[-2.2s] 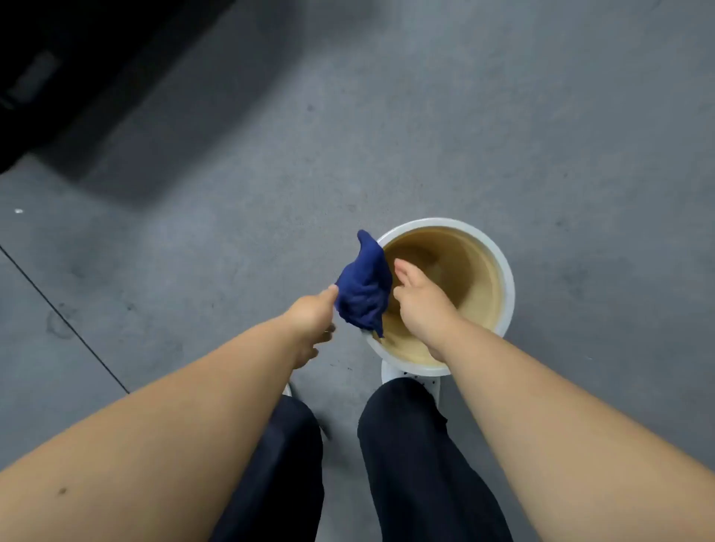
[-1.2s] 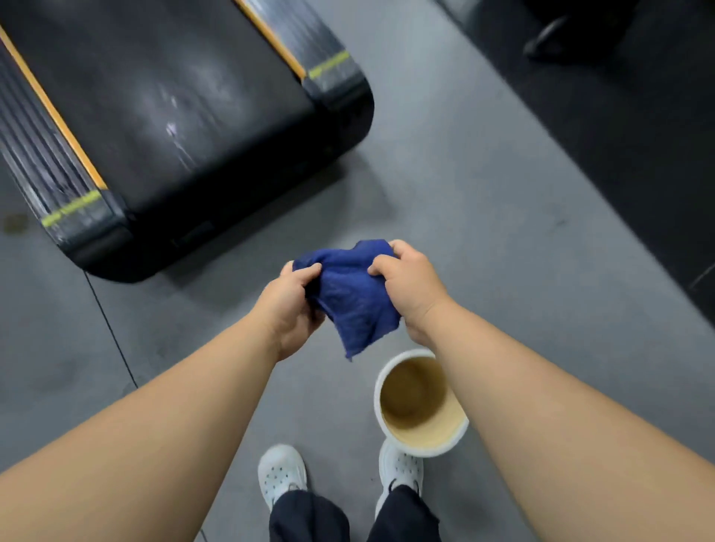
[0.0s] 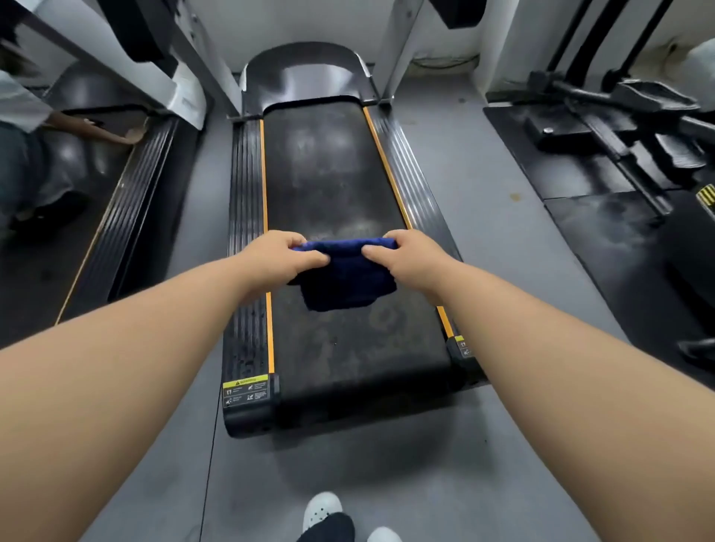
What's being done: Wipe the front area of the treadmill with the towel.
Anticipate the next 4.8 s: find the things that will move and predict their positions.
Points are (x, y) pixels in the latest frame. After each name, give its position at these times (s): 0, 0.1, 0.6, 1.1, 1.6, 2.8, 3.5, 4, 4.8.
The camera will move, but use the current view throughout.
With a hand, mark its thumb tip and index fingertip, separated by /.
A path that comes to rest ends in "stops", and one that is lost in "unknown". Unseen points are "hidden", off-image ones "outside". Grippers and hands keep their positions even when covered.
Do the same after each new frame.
blue towel: (344, 273) (351, 246) (394, 159) (326, 86) (311, 3) (296, 90) (279, 112) stops
left hand: (328, 258)/(321, 262) (337, 225)/(328, 229) (376, 148)/(380, 142) (312, 79)/(313, 72) outside (277, 99)/(276, 99) (272, 128)/(261, 112) (265, 127)/(261, 116) (265, 125)/(261, 115)
right hand: (363, 246)/(371, 259) (370, 222)/(374, 233) (412, 160)/(405, 141) (339, 88)/(341, 76) outside (295, 88)/(296, 90) (281, 114)/(278, 106) stops

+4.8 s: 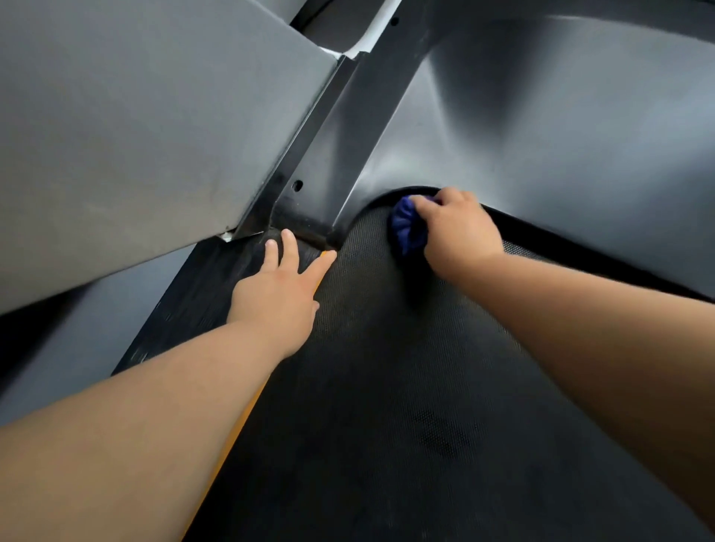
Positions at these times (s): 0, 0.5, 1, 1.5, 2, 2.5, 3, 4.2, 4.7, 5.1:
blue towel: (410, 225) (396, 223) (367, 268) (372, 305) (409, 338) (425, 311) (450, 284) (351, 269) (401, 212) (425, 237)
left hand: (321, 291)/(335, 237) (299, 284)/(306, 234) (297, 286)/(308, 232) (291, 290)/(307, 234) (385, 325)/(372, 263) (367, 342)/(353, 265) (332, 329)/(351, 263) (300, 300)/(286, 243) (298, 302)/(286, 243) (382, 352)/(382, 269)
right hand: (425, 226)/(415, 195) (419, 229)/(413, 204) (374, 272)/(361, 240) (386, 314)/(362, 281) (422, 345)/(395, 306) (439, 311)/(414, 275) (473, 293)/(452, 254) (361, 273)/(344, 252) (406, 224)/(404, 206) (434, 249)/(430, 224)

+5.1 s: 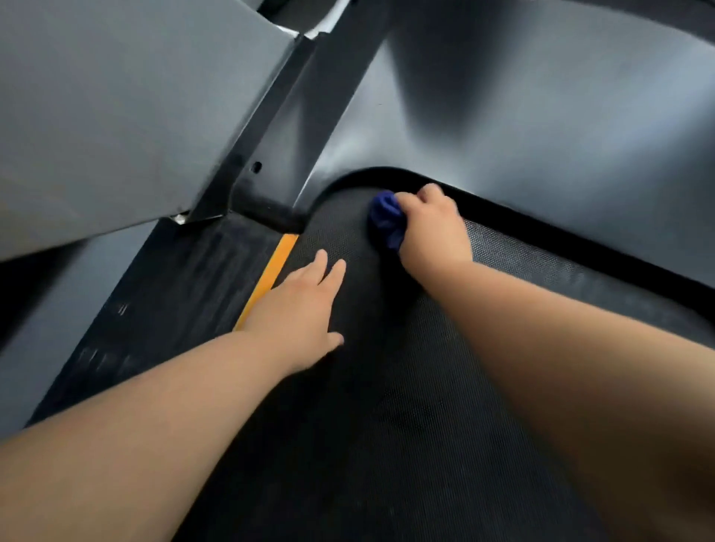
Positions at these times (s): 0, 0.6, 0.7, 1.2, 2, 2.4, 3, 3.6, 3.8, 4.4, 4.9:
blue towel: (389, 218) (402, 285) (459, 232) (494, 243) (556, 298) (467, 238) (504, 287) (585, 360) (600, 372) (623, 369) (643, 300)
left hand: (347, 333)/(345, 250) (338, 356)/(342, 259) (338, 355)/(343, 260) (361, 355)/(354, 263) (573, 332)/(580, 289) (465, 247)/(474, 235) (517, 316)/(520, 302) (577, 388)/(607, 372) (573, 357)/(596, 357) (545, 313)/(577, 258) (459, 338)/(479, 246)
right hand: (398, 230)/(394, 205) (416, 299)/(402, 267) (472, 246)/(463, 221) (511, 260)/(514, 225) (611, 396)/(634, 337) (612, 444)/(624, 375) (644, 469)/(660, 399) (651, 477)/(665, 402) (657, 485)/(668, 409) (627, 397)/(649, 349) (647, 308)/(652, 296)

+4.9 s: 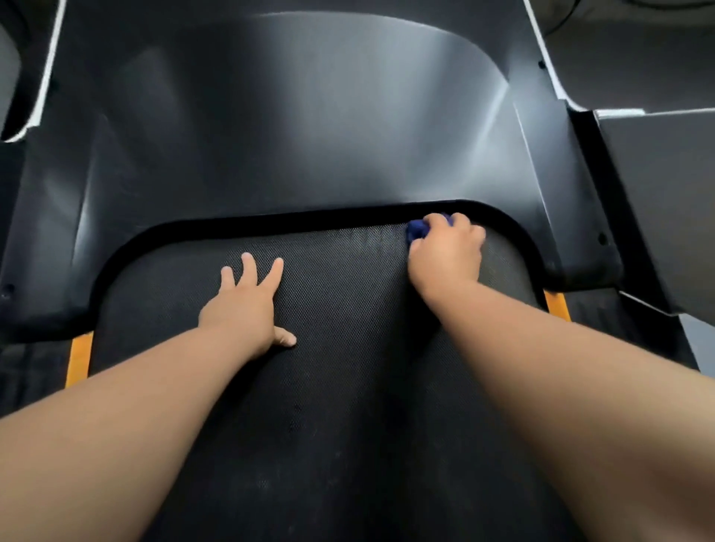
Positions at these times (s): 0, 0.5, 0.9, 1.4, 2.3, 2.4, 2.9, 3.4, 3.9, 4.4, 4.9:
blue towel: (423, 232) (429, 231) (476, 234) (462, 233) (478, 229) (470, 244) (505, 283) (496, 276) (495, 293) (444, 286) (458, 339)
left hand: (297, 341)/(278, 253) (295, 339)/(261, 252) (296, 341)/(261, 252) (338, 356)/(340, 263) (345, 345)/(374, 259) (345, 345)/(373, 258) (385, 354)/(390, 256) (404, 369)/(420, 267) (403, 369)/(418, 269) (354, 346)/(352, 250) (330, 357)/(338, 266)
right hand: (426, 238)/(431, 225) (424, 249)/(428, 231) (471, 246)/(472, 228) (463, 250)/(474, 222) (488, 234)/(479, 216) (478, 263)/(467, 238) (522, 312)/(509, 290) (520, 288)/(505, 266) (506, 309)/(497, 278) (457, 300)/(451, 275) (472, 358)/(466, 327)

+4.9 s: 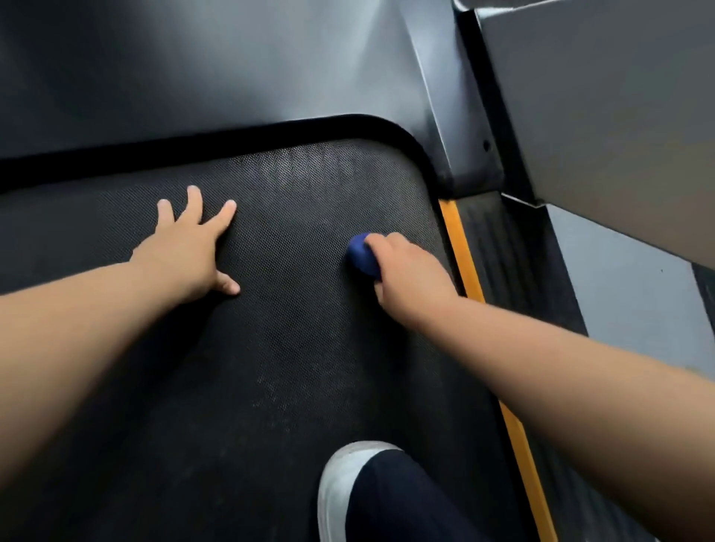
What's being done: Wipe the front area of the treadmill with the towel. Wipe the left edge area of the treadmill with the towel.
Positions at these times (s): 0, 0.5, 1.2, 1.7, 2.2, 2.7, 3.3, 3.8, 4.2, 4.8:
blue towel: (364, 255) (377, 319) (457, 327) (461, 336) (445, 299) (417, 260) (389, 211) (340, 204) (356, 219) (350, 231)
left hand: (240, 293)/(232, 197) (304, 307)/(327, 229) (445, 352)/(454, 336) (450, 351)/(453, 341) (422, 308)/(428, 291) (404, 273)/(411, 250) (378, 215)/(386, 190) (333, 219)/(336, 194) (347, 229)/(354, 203) (333, 249)/(345, 225)
right hand: (377, 270)/(370, 243) (381, 351)/(373, 291) (493, 354)/(498, 288) (507, 361)/(508, 299) (492, 369)/(492, 305) (471, 360)/(468, 298) (448, 356)/(441, 297) (412, 338)/(400, 280) (409, 330)/(400, 271) (414, 340)/(406, 281)

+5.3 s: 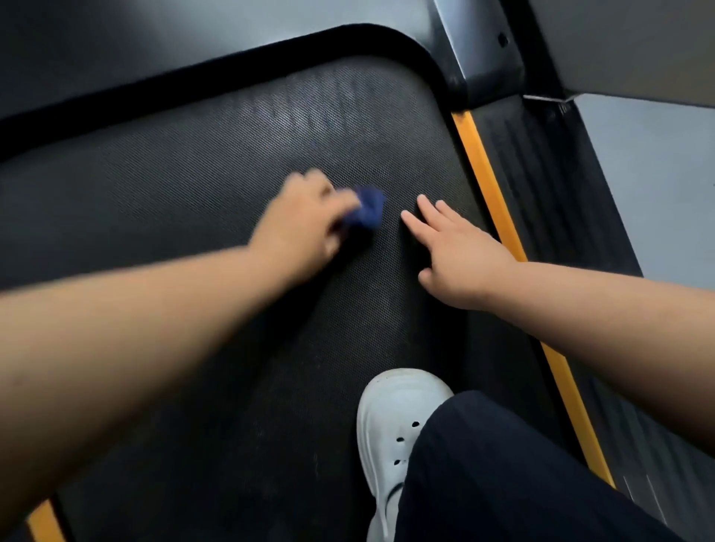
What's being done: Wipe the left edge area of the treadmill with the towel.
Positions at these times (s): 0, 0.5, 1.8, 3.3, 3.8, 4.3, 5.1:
blue towel: (361, 209) (351, 194) (268, 273) (204, 242) (250, 273) (242, 224) (234, 244)
left hand: (343, 223)/(354, 202) (318, 187)/(324, 166) (237, 272)/(201, 180) (221, 356)/(142, 315) (278, 300)/(276, 267) (251, 251)/(245, 235) (267, 255)/(253, 255)
right hand: (419, 263)/(405, 203) (363, 269)/(363, 190) (271, 289)/(267, 274) (237, 271)/(205, 253) (311, 217)/(291, 183) stops

